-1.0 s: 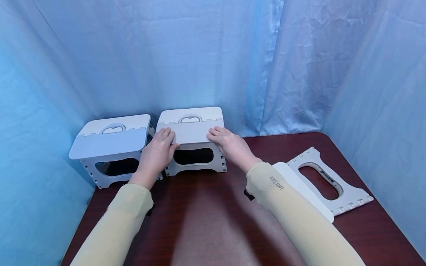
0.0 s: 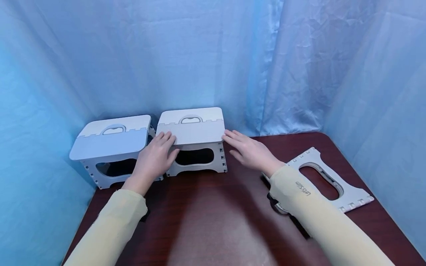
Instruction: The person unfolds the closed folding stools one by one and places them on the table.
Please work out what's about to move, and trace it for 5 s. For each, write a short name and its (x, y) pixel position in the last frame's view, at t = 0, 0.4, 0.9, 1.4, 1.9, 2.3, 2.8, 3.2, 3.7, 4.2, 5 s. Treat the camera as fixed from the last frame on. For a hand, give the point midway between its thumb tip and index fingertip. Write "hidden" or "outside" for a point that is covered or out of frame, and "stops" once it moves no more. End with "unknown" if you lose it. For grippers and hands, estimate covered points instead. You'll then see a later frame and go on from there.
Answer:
grey and white folding stool: (315, 188) (315, 188) (315, 188) (315, 188) (315, 188) (315, 188) (315, 188) (312, 192) (309, 193) (307, 194) (301, 194)
left hand: (178, 143) (183, 150) (191, 160) (196, 169) (205, 174) (211, 178) (218, 181) (222, 184) (227, 187) (230, 187) (239, 189)
right hand: (228, 144) (250, 153) (270, 163) (289, 172) (306, 178) (320, 190) (329, 201) (331, 209) (325, 210) (319, 213) (313, 215)

